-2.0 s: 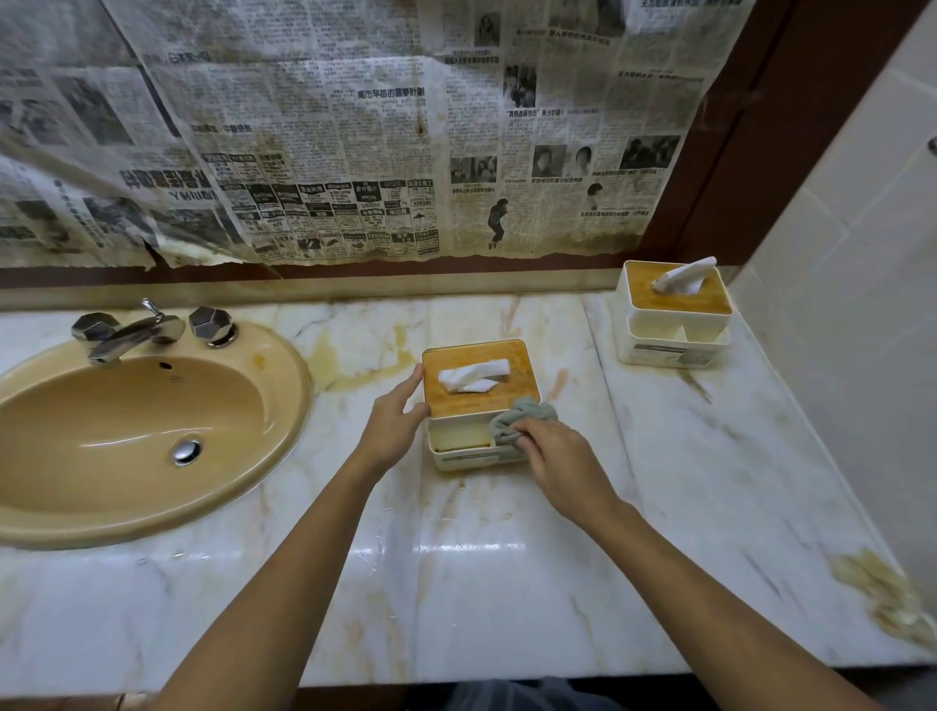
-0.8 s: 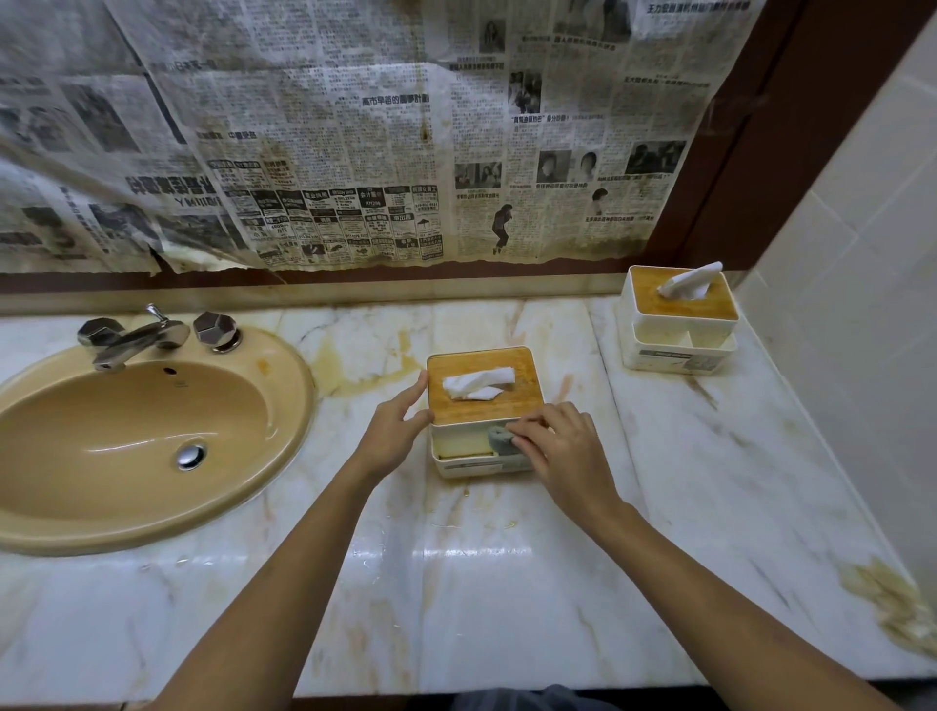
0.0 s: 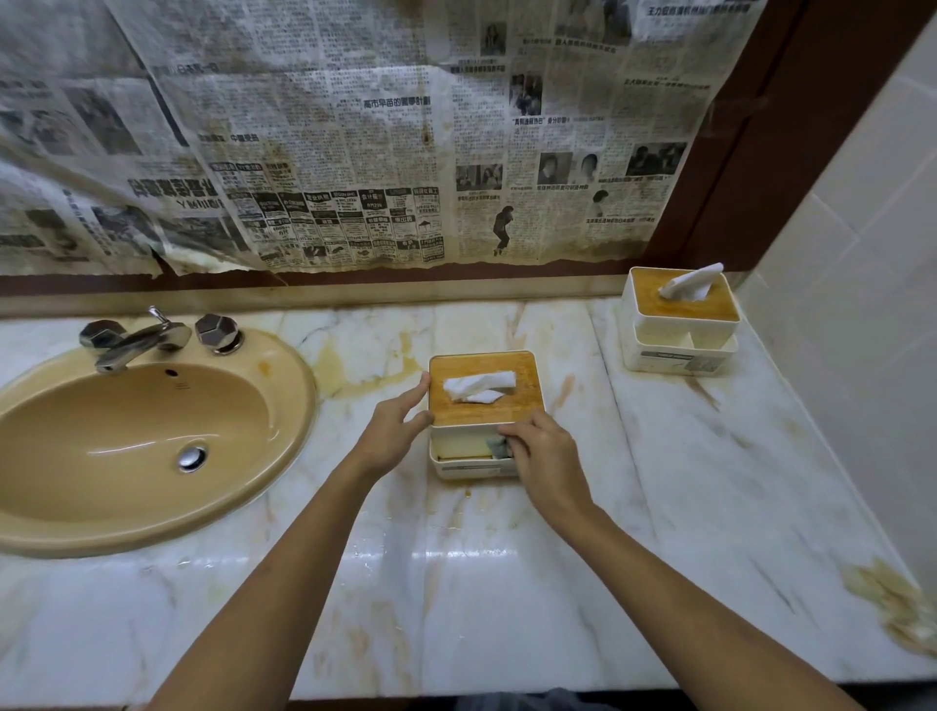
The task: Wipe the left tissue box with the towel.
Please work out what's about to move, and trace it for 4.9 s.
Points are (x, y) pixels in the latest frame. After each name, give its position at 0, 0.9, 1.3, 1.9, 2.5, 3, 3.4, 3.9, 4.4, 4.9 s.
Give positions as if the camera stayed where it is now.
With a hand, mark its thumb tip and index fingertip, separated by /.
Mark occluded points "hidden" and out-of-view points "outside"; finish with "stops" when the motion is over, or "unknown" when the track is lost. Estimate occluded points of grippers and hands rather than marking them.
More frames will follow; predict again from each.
grey-green towel: (501, 446) (554, 411) (546, 409) (519, 416) (518, 402) (521, 400) (532, 395) (546, 416) (518, 417) (514, 374)
left hand: (431, 410)/(430, 371) (448, 387)/(432, 360) (467, 416)/(428, 357) (467, 413)/(429, 351) (464, 414)/(427, 352) (464, 415)/(429, 353) (452, 405)/(425, 355) (437, 389)/(431, 373) (449, 389)/(446, 363) (444, 388)/(443, 362)
right hand: (513, 439)/(501, 428) (572, 359)/(563, 354) (541, 388)/(544, 367) (527, 389)/(532, 355) (526, 383)/(533, 346) (526, 380)/(533, 345) (546, 370)/(535, 362) (548, 393)/(532, 375) (520, 400)/(516, 375) (515, 374)/(520, 341)

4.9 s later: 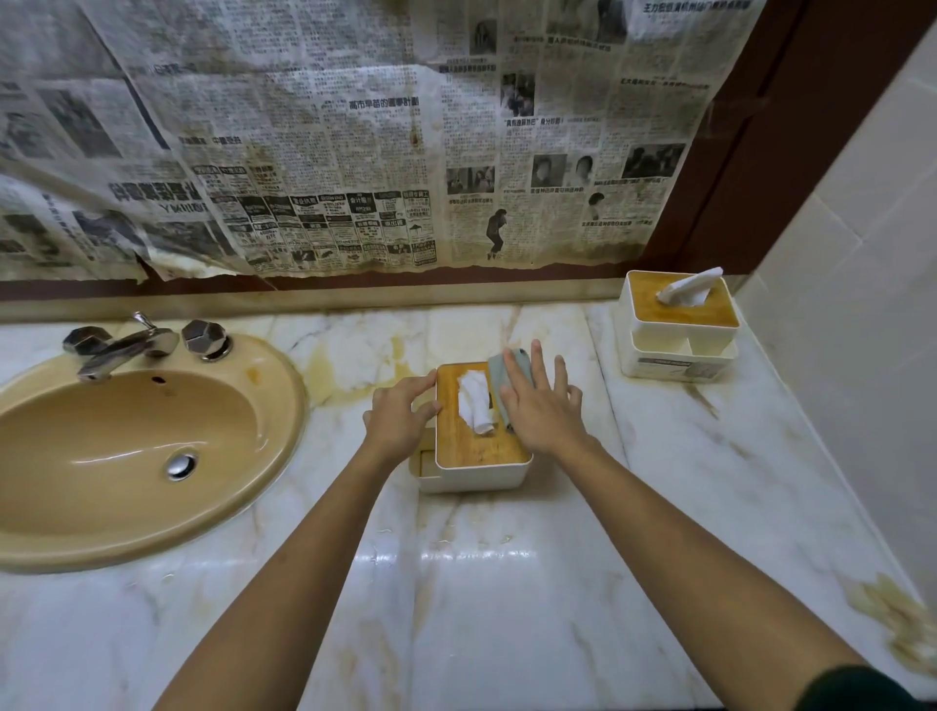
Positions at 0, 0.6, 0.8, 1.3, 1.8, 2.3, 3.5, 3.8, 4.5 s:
white tissue box with wooden lid: (473, 427) (473, 426) (473, 427) (475, 426) (479, 441) (481, 437) (483, 446) stops
grey-green towel: (507, 383) (505, 379) (504, 390) (505, 381) (537, 405) (551, 440) (554, 438) (552, 438) (519, 429)
left hand: (435, 397)/(434, 370) (436, 395)/(435, 368) (437, 396)/(436, 368) (438, 395)/(436, 367) (470, 483)/(452, 377) (426, 420)/(428, 391) (476, 461)/(484, 415) (474, 446)/(481, 436) (464, 439)/(469, 436)
right hand: (508, 383)/(513, 349) (505, 378)/(510, 345) (505, 395)/(510, 359) (512, 372)/(512, 343) (541, 378)/(529, 378) (560, 411)/(548, 433) (571, 402)/(545, 404) (573, 406)/(549, 416) (515, 433)/(526, 394)

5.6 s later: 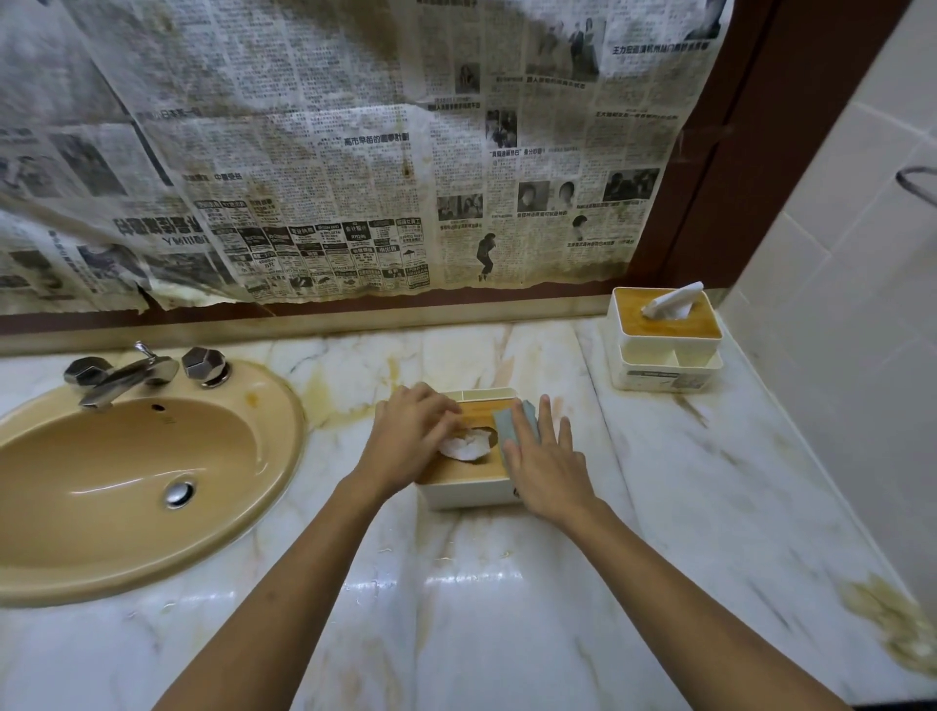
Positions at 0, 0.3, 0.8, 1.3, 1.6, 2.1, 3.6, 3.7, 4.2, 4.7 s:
grey-green towel: (511, 428) (510, 423) (512, 426) (543, 446) (548, 447) (493, 453) (492, 417) (491, 411) (526, 430) (552, 461)
left hand: (460, 414)/(463, 408) (470, 479)/(441, 400) (470, 481)/(443, 399) (445, 475)/(417, 382) (422, 424)/(408, 399) (419, 420)/(419, 388) (419, 419)/(420, 388) (419, 419)/(420, 388) (461, 513)/(427, 403) (404, 447)/(397, 435)
right hand: (507, 439)/(518, 399) (507, 423)/(516, 384) (514, 428)/(523, 392) (548, 415)/(548, 446) (546, 405)/(538, 431) (493, 459)/(496, 421) (492, 413)/(497, 373) (495, 395)/(495, 365) (520, 391)/(518, 410) (554, 424)/(542, 442)

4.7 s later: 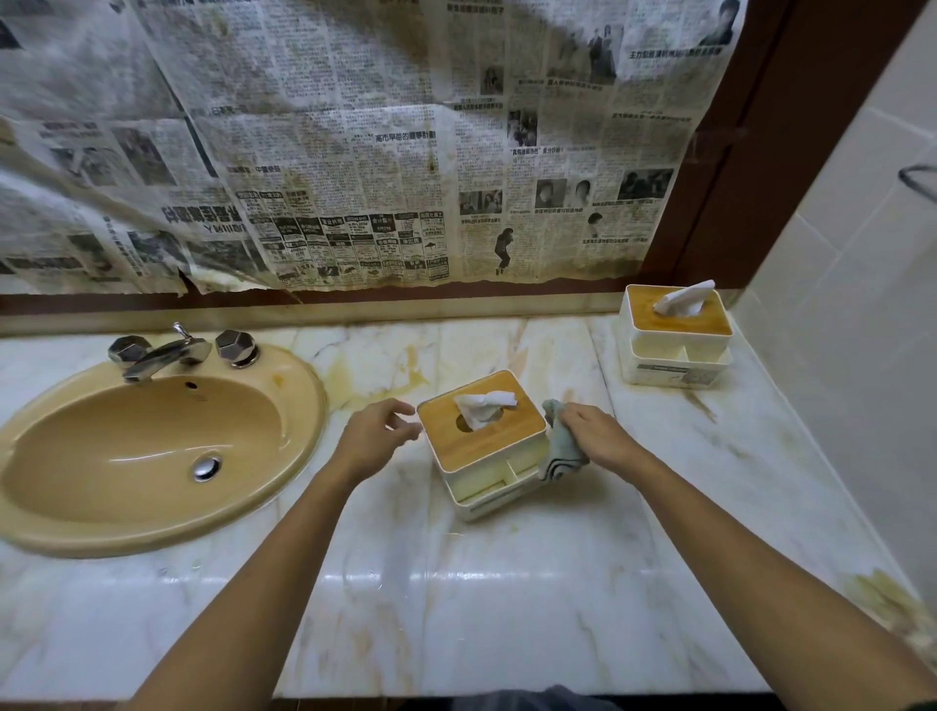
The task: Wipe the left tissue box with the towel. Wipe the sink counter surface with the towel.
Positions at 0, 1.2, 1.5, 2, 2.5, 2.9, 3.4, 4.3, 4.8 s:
grey-green towel: (561, 444) (478, 392) (454, 402) (417, 339) (376, 311) (388, 329) (426, 384) (350, 356) (367, 418)
left hand: (420, 425)/(414, 414) (450, 375)/(456, 374) (434, 375)/(449, 358) (353, 311)/(354, 312) (345, 274)/(352, 264) (349, 310)/(350, 301) (315, 379)/(316, 364) (295, 386)/(298, 364) (306, 391)/(302, 370)
right hand: (563, 408)/(551, 427) (472, 383)/(473, 349) (459, 373)/(454, 359) (443, 319)/(447, 299) (396, 307)/(397, 301) (417, 314)/(420, 309) (386, 378)/(405, 362) (328, 377)/(323, 358) (339, 447)/(336, 420)

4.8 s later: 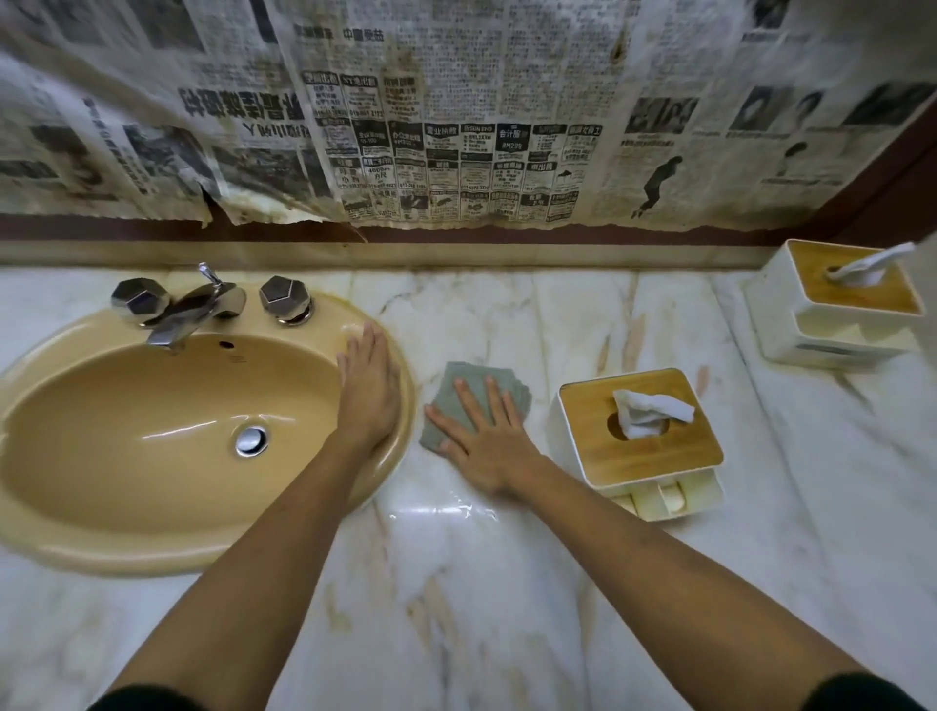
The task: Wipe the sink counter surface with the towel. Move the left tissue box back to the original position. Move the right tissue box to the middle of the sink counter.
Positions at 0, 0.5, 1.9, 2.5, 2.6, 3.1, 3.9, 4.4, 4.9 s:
white tissue box with wooden lid: (638, 443) (638, 443) (540, 329) (457, 301) (455, 300) stops
white tissue box with wooden lid: (840, 302) (840, 302) (840, 302) (840, 302) (840, 302) (840, 302) (840, 302) (839, 304) (857, 287)
grey-green towel: (476, 402) (499, 493) stops
left hand: (387, 362)/(376, 332) (434, 431)/(434, 414) (472, 321)/(491, 311) (391, 295)/(406, 283) (386, 298)/(400, 284) (384, 295)/(386, 283) (777, 288)/(780, 298) (814, 268)/(800, 282) (804, 254)/(812, 263)
right hand: (442, 436)/(430, 401) (485, 524)/(455, 496) (625, 318)/(594, 327) (523, 300)/(498, 283) (512, 294)/(494, 285) (524, 304)/(518, 286) (936, 300)/(909, 297) (929, 287)/(898, 301) outside/(902, 281)

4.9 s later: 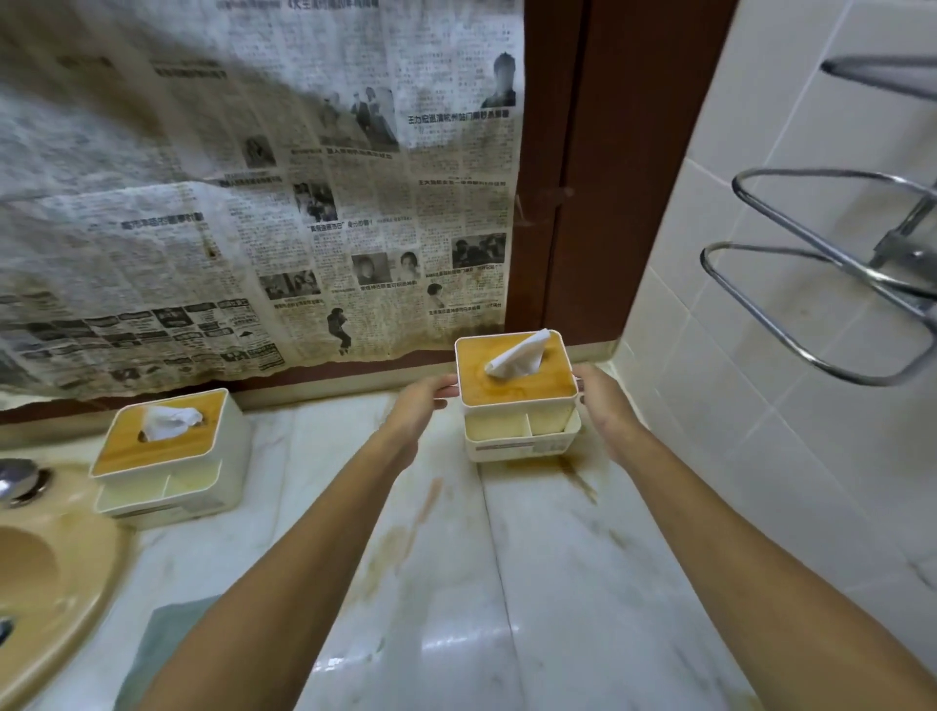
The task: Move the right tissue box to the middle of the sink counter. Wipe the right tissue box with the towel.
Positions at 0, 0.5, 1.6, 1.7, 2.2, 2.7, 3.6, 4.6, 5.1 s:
white tissue box with wooden lid: (517, 393) (355, 539) (321, 585) (321, 585) (321, 585) (321, 585) (321, 585) (360, 547) (358, 550)
grey-green towel: (167, 641) (167, 641) (167, 641) (167, 641) (187, 669) (135, 617) (349, 535) (469, 545) (463, 547)
left hand: (445, 375)/(466, 380) (258, 530)/(296, 522) (164, 600)/(181, 587) (126, 619)/(140, 611) (137, 702)/(117, 696) (40, 613)/(78, 569) (281, 520)/(289, 522) (337, 520)/(289, 502) (328, 522)/(285, 518)
right hand: (572, 368)/(555, 382) (424, 509)/(398, 506) (348, 520)/(329, 516) (272, 562)/(251, 564) outside/(200, 699) (143, 576)/(145, 578) (376, 518)/(358, 502) (487, 519)/(468, 509) (474, 524)/(453, 518)

